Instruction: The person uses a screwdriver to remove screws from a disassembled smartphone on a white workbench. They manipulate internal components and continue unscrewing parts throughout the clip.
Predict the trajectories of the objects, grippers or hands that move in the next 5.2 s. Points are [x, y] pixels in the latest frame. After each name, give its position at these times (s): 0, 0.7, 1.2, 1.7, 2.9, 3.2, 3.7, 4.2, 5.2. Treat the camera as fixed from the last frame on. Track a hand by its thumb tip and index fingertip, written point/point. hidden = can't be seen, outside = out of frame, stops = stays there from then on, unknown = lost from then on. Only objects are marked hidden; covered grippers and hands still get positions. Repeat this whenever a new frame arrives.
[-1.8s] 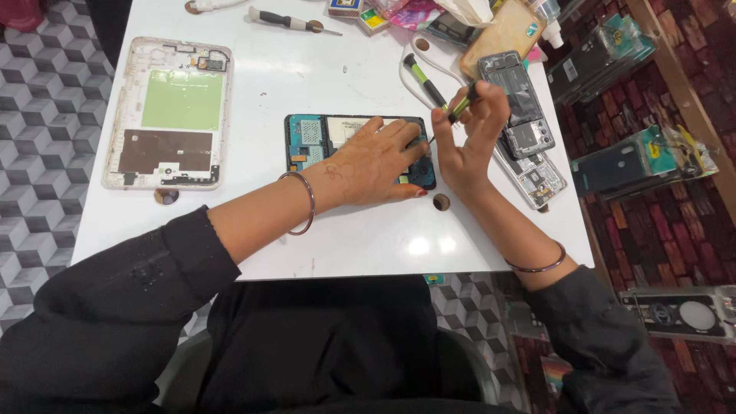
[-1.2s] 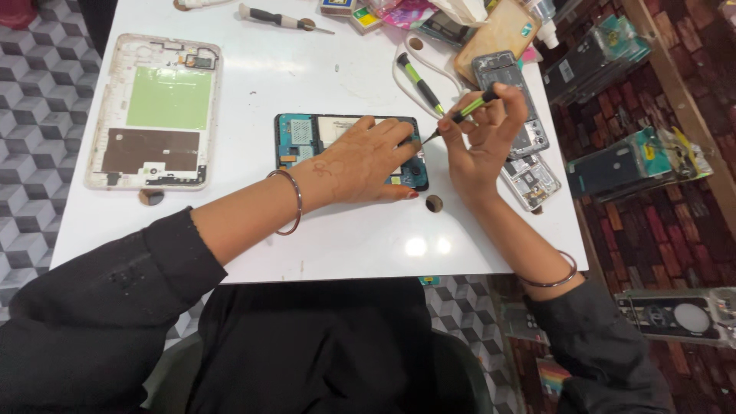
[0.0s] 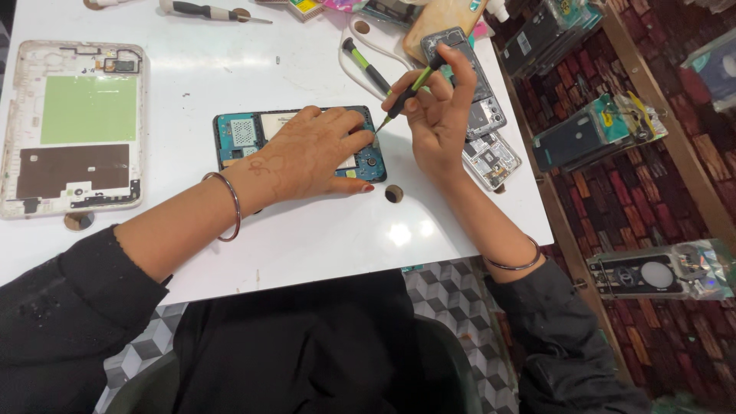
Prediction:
left hand: [367, 190]/[366, 143] [369, 196]/[365, 142] [370, 199]/[367, 141] [368, 196]/[368, 141] [370, 174]/[362, 148] [368, 174]/[361, 146] [366, 149]/[368, 142] [365, 158]/[366, 143] [364, 164]/[369, 142]
right hand: [406, 97]/[441, 58] [406, 98]/[435, 60] [385, 105]/[420, 59] [385, 106]/[432, 50] [394, 105]/[434, 56] [395, 101]/[434, 52] [397, 96]/[439, 45] [390, 101]/[437, 47] [394, 105]/[431, 50]

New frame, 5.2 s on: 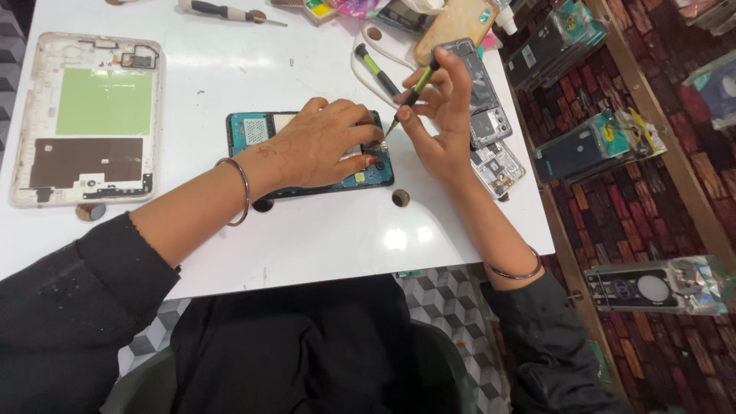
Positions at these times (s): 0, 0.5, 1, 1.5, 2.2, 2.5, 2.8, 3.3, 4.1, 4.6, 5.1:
green and black precision screwdriver: [413, 95] [421, 93] [422, 97] [423, 100] [424, 104] [422, 104] [421, 105] [424, 105] [427, 104] [422, 102] [421, 95]
left hand: [372, 166]/[376, 146] [370, 169]/[377, 144] [373, 169]/[378, 144] [373, 171]/[376, 146] [373, 170]/[374, 148] [374, 170]/[374, 147] [373, 175]/[379, 153] [375, 175]/[378, 155] [378, 166]/[379, 148] [384, 154]/[379, 149] [249, 63]/[240, 64]
right hand: [403, 111]/[443, 58] [413, 104]/[451, 59] [418, 103]/[456, 62] [420, 103]/[458, 65] [420, 107]/[457, 67] [414, 110]/[450, 70] [415, 110]/[450, 71] [419, 110]/[455, 71] [420, 108]/[462, 68] [415, 106]/[458, 64] [412, 101]/[456, 63]

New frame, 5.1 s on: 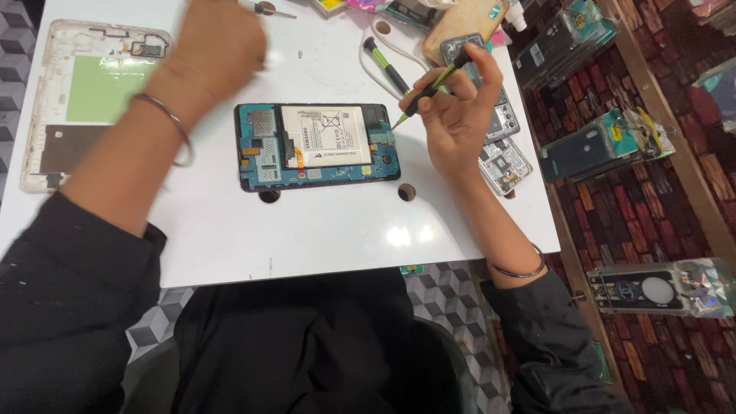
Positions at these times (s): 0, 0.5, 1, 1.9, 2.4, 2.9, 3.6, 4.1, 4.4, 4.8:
green and black precision screwdriver: [430, 90] [418, 92] [413, 94] [433, 89] [425, 91] [419, 93] [422, 93] [425, 91] stops
left hand: [255, 55]/[246, 55] [207, 78]/[208, 62] [212, 54]/[208, 44] [367, 196]/[385, 141] [375, 195]/[381, 142] [377, 186]/[381, 141] stops
right hand: [421, 96]/[467, 57] [405, 106]/[449, 56] [393, 118]/[442, 57] [412, 104]/[474, 50] [408, 110]/[462, 54] [402, 111]/[453, 56] [418, 102]/[451, 57] [421, 101]/[462, 54] [413, 106]/[455, 57] [422, 103]/[461, 53]

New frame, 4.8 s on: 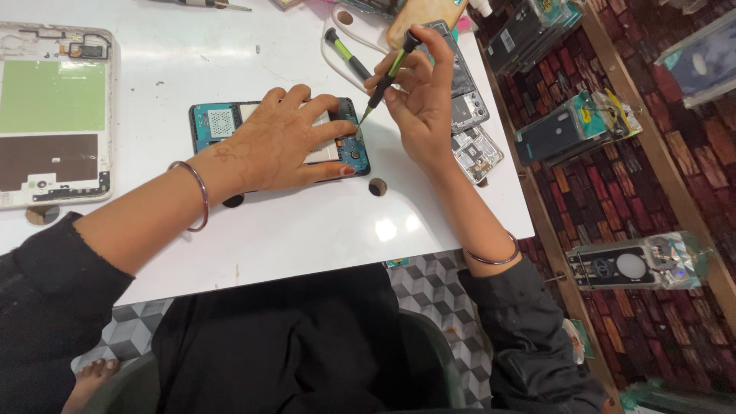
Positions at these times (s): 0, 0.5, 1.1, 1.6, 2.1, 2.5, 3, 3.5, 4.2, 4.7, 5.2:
left hand: [347, 177]/[349, 135] [316, 195]/[334, 132] [289, 181]/[311, 123] [315, 172]/[316, 114] stops
right hand: [385, 94]/[417, 40] [385, 95]/[415, 43] [385, 90]/[418, 47] [377, 92]/[412, 45] [376, 86]/[407, 41] [398, 82]/[424, 37] [395, 88]/[424, 35] [384, 96]/[417, 46] [398, 84]/[428, 38] [378, 91]/[415, 48] [378, 93]/[409, 45]

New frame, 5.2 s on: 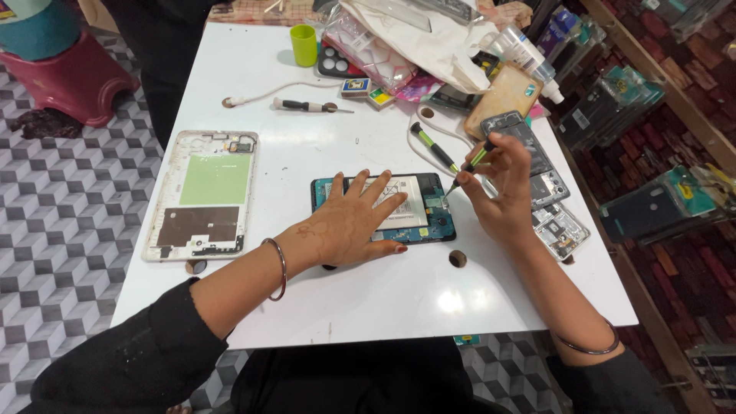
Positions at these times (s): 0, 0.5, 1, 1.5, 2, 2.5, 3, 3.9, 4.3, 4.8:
right hand: [462, 178]/[492, 140] [467, 176]/[498, 135] [474, 172]/[500, 133] [467, 173]/[500, 140] [477, 173]/[501, 135] [479, 170]/[504, 136] [472, 171]/[506, 139] [463, 177]/[495, 138] [470, 176]/[500, 132] [472, 174]/[498, 130]

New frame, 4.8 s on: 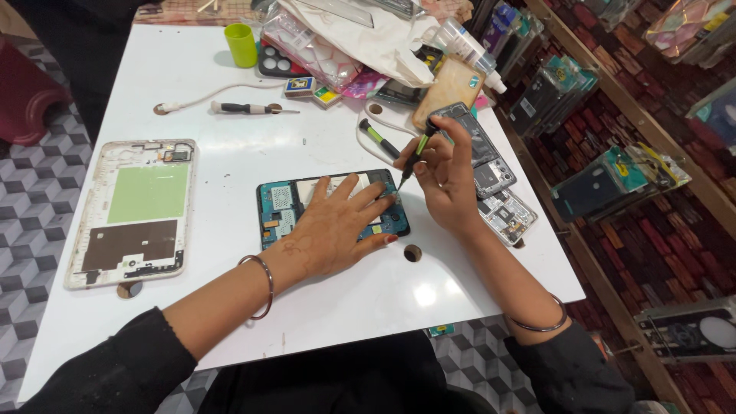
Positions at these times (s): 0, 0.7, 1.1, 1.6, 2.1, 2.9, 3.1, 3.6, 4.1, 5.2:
right hand: [415, 166]/[434, 121] [414, 166]/[432, 121] [411, 169]/[435, 122] [404, 170]/[433, 125] [402, 172]/[430, 127] [402, 173]/[433, 121] [415, 170]/[439, 121] stops

